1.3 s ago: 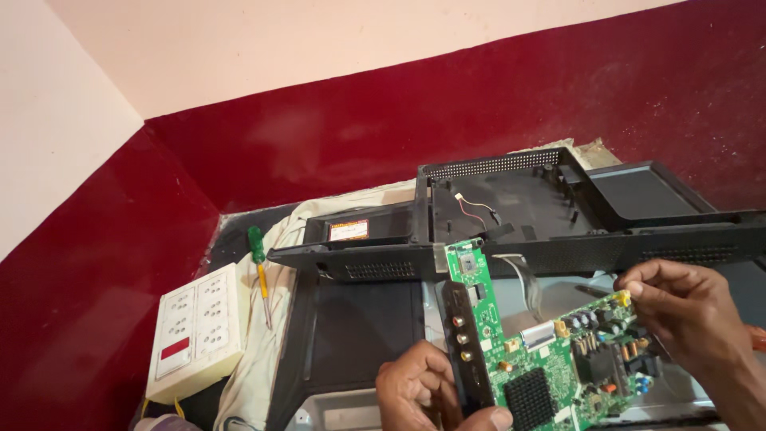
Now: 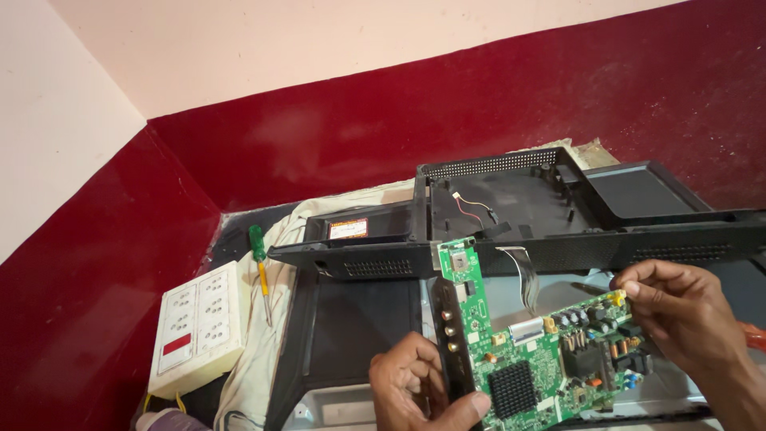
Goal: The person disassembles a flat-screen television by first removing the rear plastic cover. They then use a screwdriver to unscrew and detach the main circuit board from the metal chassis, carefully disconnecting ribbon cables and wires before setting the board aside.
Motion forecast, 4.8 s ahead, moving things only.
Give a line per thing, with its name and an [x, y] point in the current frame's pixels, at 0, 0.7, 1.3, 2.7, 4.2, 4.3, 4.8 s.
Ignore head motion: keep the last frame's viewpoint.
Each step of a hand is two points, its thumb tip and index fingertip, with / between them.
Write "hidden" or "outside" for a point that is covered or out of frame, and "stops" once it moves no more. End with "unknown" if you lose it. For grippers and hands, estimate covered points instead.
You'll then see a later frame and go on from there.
left hand: [477, 391]/[448, 379] [465, 385]/[440, 371] [463, 383]/[441, 369] [457, 371]/[435, 362] [454, 382]/[434, 370] stops
right hand: [629, 285]/[620, 284] [636, 286]/[628, 284] [638, 287]/[630, 285] [646, 291]/[636, 286] [641, 299]/[632, 294] stops

